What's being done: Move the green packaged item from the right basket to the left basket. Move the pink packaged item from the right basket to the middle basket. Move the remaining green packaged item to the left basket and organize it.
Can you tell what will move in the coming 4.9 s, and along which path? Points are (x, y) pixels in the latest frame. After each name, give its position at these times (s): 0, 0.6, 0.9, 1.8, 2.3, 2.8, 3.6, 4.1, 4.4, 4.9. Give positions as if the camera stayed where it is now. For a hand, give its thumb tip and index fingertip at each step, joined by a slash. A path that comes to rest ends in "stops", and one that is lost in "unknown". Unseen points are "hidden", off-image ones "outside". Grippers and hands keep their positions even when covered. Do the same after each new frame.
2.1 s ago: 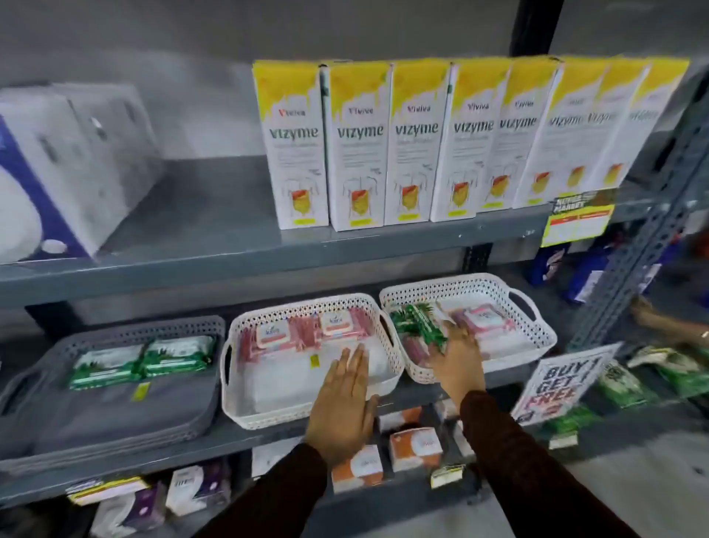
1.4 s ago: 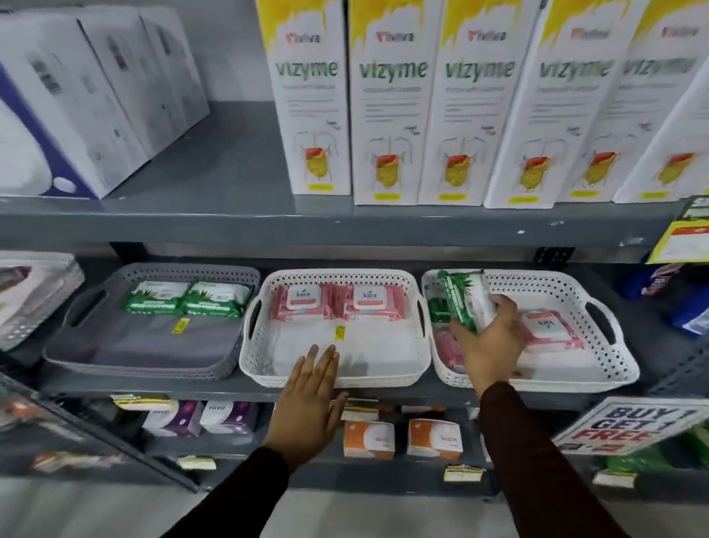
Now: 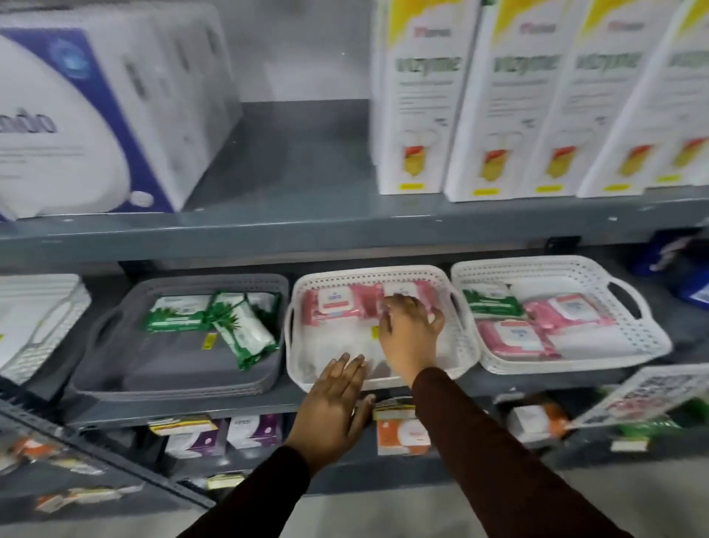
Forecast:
pink Kara wipes pack: (515, 338) (522, 338) (503, 297) (420, 323) stops
pink Kara wipes pack: (568, 312) (568, 312) (568, 312) (576, 313) (541, 331) (494, 284) (353, 333) stops
green wipes pack: (492, 301) (492, 301) (492, 301) (492, 301) (492, 301) (492, 301) (492, 301) (498, 322) (508, 296) (198, 333)
left hand: (369, 396)/(366, 363) (439, 388)/(430, 359) (431, 383)/(423, 357) (475, 387)/(464, 356) (498, 386)/(488, 355) (382, 386)/(376, 361) (415, 393)/(406, 365) (453, 390)/(448, 355) (379, 385)/(371, 355) (168, 394)/(170, 386)
right hand: (388, 320)/(384, 308) (529, 355)/(532, 340) (500, 307)/(518, 282) (526, 313)/(536, 306) (513, 337)/(528, 323) (479, 308)/(509, 281) (458, 290)/(453, 284) (506, 347)/(506, 317) (504, 314)/(523, 298) (206, 360)/(212, 332)

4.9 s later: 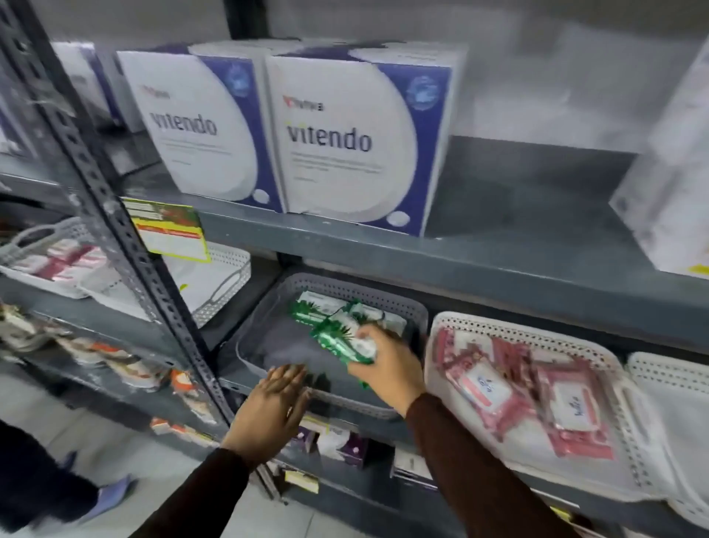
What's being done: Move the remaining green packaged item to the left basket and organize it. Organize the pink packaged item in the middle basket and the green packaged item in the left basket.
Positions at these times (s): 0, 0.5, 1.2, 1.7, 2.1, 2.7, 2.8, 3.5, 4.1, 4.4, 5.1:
green wipes pack: (379, 349) (379, 349) (379, 349) (379, 349) (379, 349) (379, 349) (387, 350) (366, 365) (352, 350) (355, 351) (364, 353)
pink Kara wipes pack: (573, 408) (573, 408) (563, 397) (565, 432) (548, 421) (551, 410) (576, 415) (542, 406) stops
pink Kara wipes pack: (486, 389) (486, 389) (493, 403) (480, 405) (475, 397) (474, 390) stops
green wipes pack: (346, 339) (307, 336) (320, 338) (320, 338) (320, 338) (320, 338) (320, 338) (292, 336) (294, 331) (302, 335) (305, 334)
left hand: (310, 389)/(304, 379) (299, 385)/(299, 383) (486, 401)/(509, 374) (483, 412)/(491, 382) (478, 398)/(477, 378) (435, 365)/(445, 348) (373, 352)/(384, 339) (305, 350)/(316, 327) (308, 318)/(318, 291) (322, 320)/(326, 296) (487, 353)/(479, 321)
right hand: (348, 368)/(357, 343) (327, 343)/(338, 328) (554, 405)/(568, 383) (556, 429)/(564, 402) (541, 410)/(568, 407) (533, 385)/(562, 386) (494, 373)/(501, 375) (372, 384)/(350, 344) (346, 328)/(353, 308) (348, 326)/(362, 305) (535, 359)/(538, 337)

